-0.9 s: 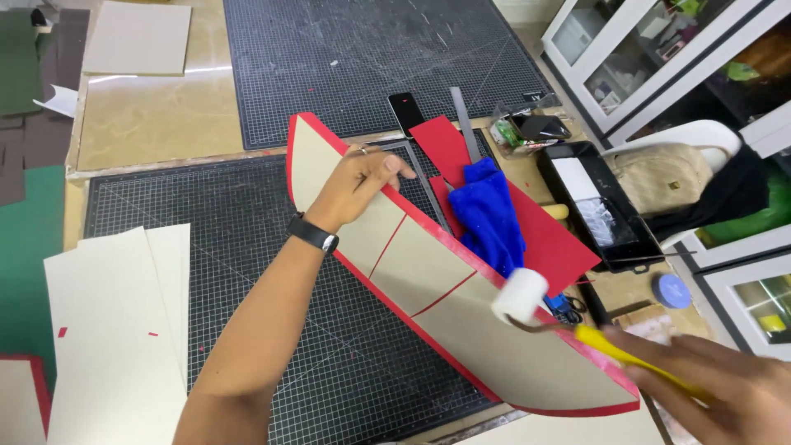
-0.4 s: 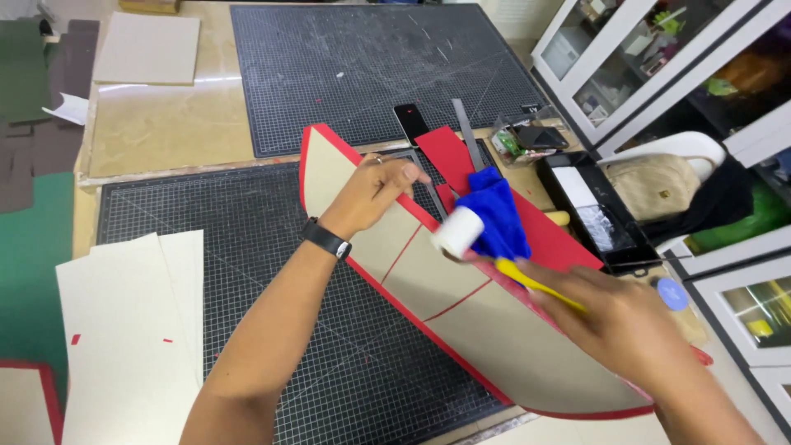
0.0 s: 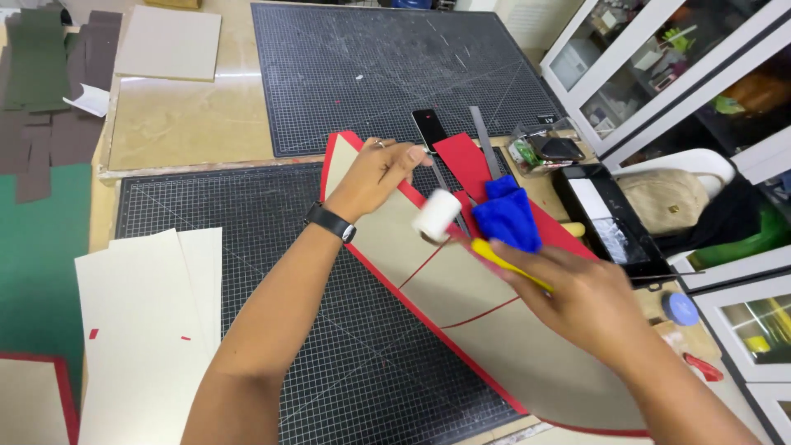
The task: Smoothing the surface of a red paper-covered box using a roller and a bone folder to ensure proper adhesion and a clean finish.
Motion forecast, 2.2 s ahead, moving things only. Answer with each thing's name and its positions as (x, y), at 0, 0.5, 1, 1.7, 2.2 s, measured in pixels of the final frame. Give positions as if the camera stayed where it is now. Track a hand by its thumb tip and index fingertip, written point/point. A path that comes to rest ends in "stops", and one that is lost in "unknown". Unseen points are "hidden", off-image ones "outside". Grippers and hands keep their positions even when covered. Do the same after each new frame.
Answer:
red-edged cardboard box panel: (470, 294) (457, 288) (450, 284) stops
roller with yellow handle: (484, 250) (469, 231) (422, 195) (381, 161) (379, 157)
left hand: (415, 151)/(431, 166) (381, 115)/(400, 139) (317, 94)/(362, 114) (350, 160)/(348, 113) (346, 158)/(341, 105)
right hand: (521, 279)/(504, 250) (501, 263)/(486, 233) (448, 222)/(435, 195) (407, 186)/(391, 165) (404, 183)/(391, 163)

